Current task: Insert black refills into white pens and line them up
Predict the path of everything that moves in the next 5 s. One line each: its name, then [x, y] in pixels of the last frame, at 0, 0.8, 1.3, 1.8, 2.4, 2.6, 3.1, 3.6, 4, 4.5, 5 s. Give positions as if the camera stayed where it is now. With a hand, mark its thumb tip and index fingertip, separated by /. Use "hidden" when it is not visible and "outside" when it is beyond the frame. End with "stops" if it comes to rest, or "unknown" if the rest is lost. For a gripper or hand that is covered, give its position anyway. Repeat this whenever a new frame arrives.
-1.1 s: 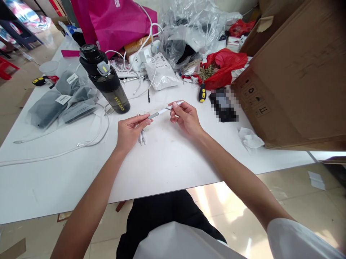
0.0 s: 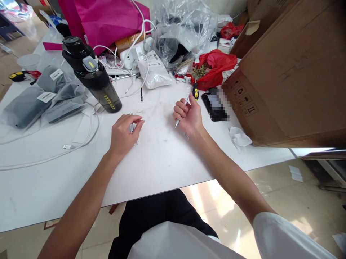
white pen with grey grip: [183, 112] [182, 111] [159, 112] [142, 117] [139, 128] [138, 130] [133, 135] stops
left hand: [143, 121]/[144, 121] [145, 121]/[146, 122] [148, 123]/[149, 124] [135, 114]/[133, 112] [140, 117]/[136, 107] [138, 116]/[139, 110] [139, 118]/[140, 114] [139, 120]/[139, 113] [140, 122]/[140, 116] [139, 121]/[139, 115] [132, 114]/[131, 111]
right hand: [192, 84]/[185, 104] [195, 84]/[187, 107] [169, 98]/[169, 110] [153, 120]/[154, 120] [142, 153]/[137, 134] [142, 145]/[137, 134] [139, 145]/[135, 133] [138, 147]/[135, 135] [138, 151]/[136, 137] [176, 118]/[179, 117] [176, 122]/[180, 124]

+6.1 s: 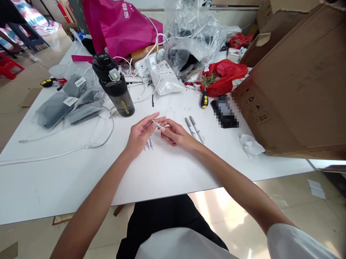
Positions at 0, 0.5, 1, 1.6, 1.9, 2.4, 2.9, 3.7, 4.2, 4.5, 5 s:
white pen with grey grip: [161, 128] [160, 128] [162, 132] [165, 131] [165, 130] [164, 129] [163, 128] [162, 130] [164, 129] [166, 125] [170, 120]
left hand: [158, 125]/[160, 114] [161, 126]/[157, 125] [159, 120]/[149, 130] [162, 127]/[158, 122] [159, 123]/[155, 127] [158, 123]/[153, 133] [158, 129]/[157, 130] [156, 128]/[154, 135] [157, 129]/[155, 131] [154, 126]/[155, 127] [148, 120]/[150, 122]
right hand: [159, 127]/[162, 129] [159, 129]/[162, 137] [154, 135]/[162, 133] [158, 133]/[162, 134] [160, 133]/[162, 129] [161, 132]/[162, 130] [164, 130]/[160, 130] [162, 129]/[162, 130] [165, 129]/[163, 130] [168, 125]/[164, 119] [172, 121]/[169, 122]

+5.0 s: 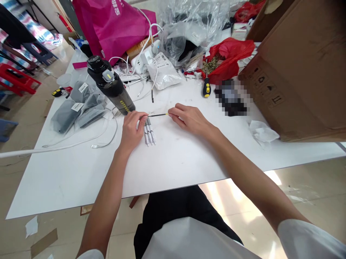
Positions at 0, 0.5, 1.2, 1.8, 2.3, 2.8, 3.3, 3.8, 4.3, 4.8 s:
white pen with grey grip: [165, 114] [164, 113] [162, 124] [162, 124] [160, 123] [160, 124] [160, 123] [160, 123] [160, 122] [164, 120]
left hand: [146, 117]/[149, 118] [146, 117]/[148, 117] [161, 126]/[159, 125] [162, 126]/[159, 125] [159, 126]/[158, 124] [159, 126]/[158, 124] [158, 125]/[157, 123] [159, 126]/[157, 123] [159, 125]/[156, 123] [162, 124]/[158, 124]
right hand: [171, 115]/[169, 117] [173, 113]/[170, 115] [163, 125]/[163, 124] [165, 126]/[164, 124] [165, 125]/[162, 124] [165, 125]/[163, 124] [164, 125]/[164, 122] [164, 125]/[166, 123] [163, 120]/[165, 125] [168, 108]/[172, 120]

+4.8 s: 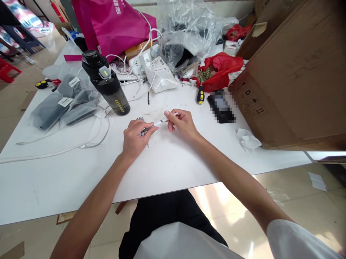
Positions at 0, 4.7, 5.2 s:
white pen with grey grip: [159, 122] [145, 133] [151, 131]
right hand: [165, 111]/[167, 123] [155, 144]/[149, 138] [154, 136]/[153, 131]

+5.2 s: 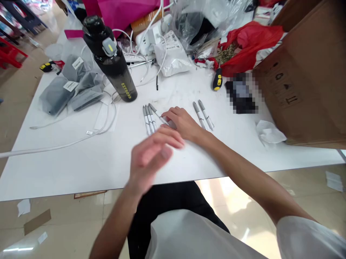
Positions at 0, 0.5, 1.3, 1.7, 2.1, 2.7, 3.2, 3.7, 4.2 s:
white pen with grey grip: [200, 117] [200, 117] [200, 117] [202, 116] [194, 106] [191, 89] [167, 105] [166, 107] [164, 108]
left hand: [167, 145]/[180, 148] [156, 137]/[157, 117] [160, 134]/[164, 116] [161, 136]/[162, 117] [161, 134]/[163, 121] [159, 125]/[159, 108] [158, 95]/[161, 98] [162, 102]/[158, 100] [159, 99]/[152, 105]
right hand: [162, 125]/[161, 119] [161, 126]/[157, 121] [162, 127]/[160, 125] [194, 110]/[200, 109] [190, 100]/[195, 103] [188, 84]/[187, 89] [167, 97]/[163, 113] [166, 107]/[165, 118] [163, 111]/[168, 120]

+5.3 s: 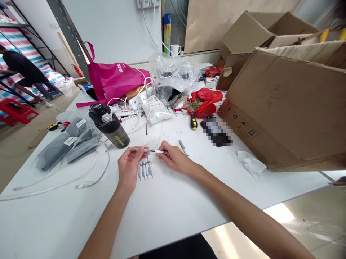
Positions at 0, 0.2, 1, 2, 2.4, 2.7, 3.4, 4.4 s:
left hand: [144, 147]/[142, 149] [142, 145]/[140, 148] [136, 144]/[133, 147] [133, 142]/[130, 146] [132, 142]/[130, 146] [132, 142]/[130, 146] [152, 149]/[149, 150] [155, 153]/[151, 152]

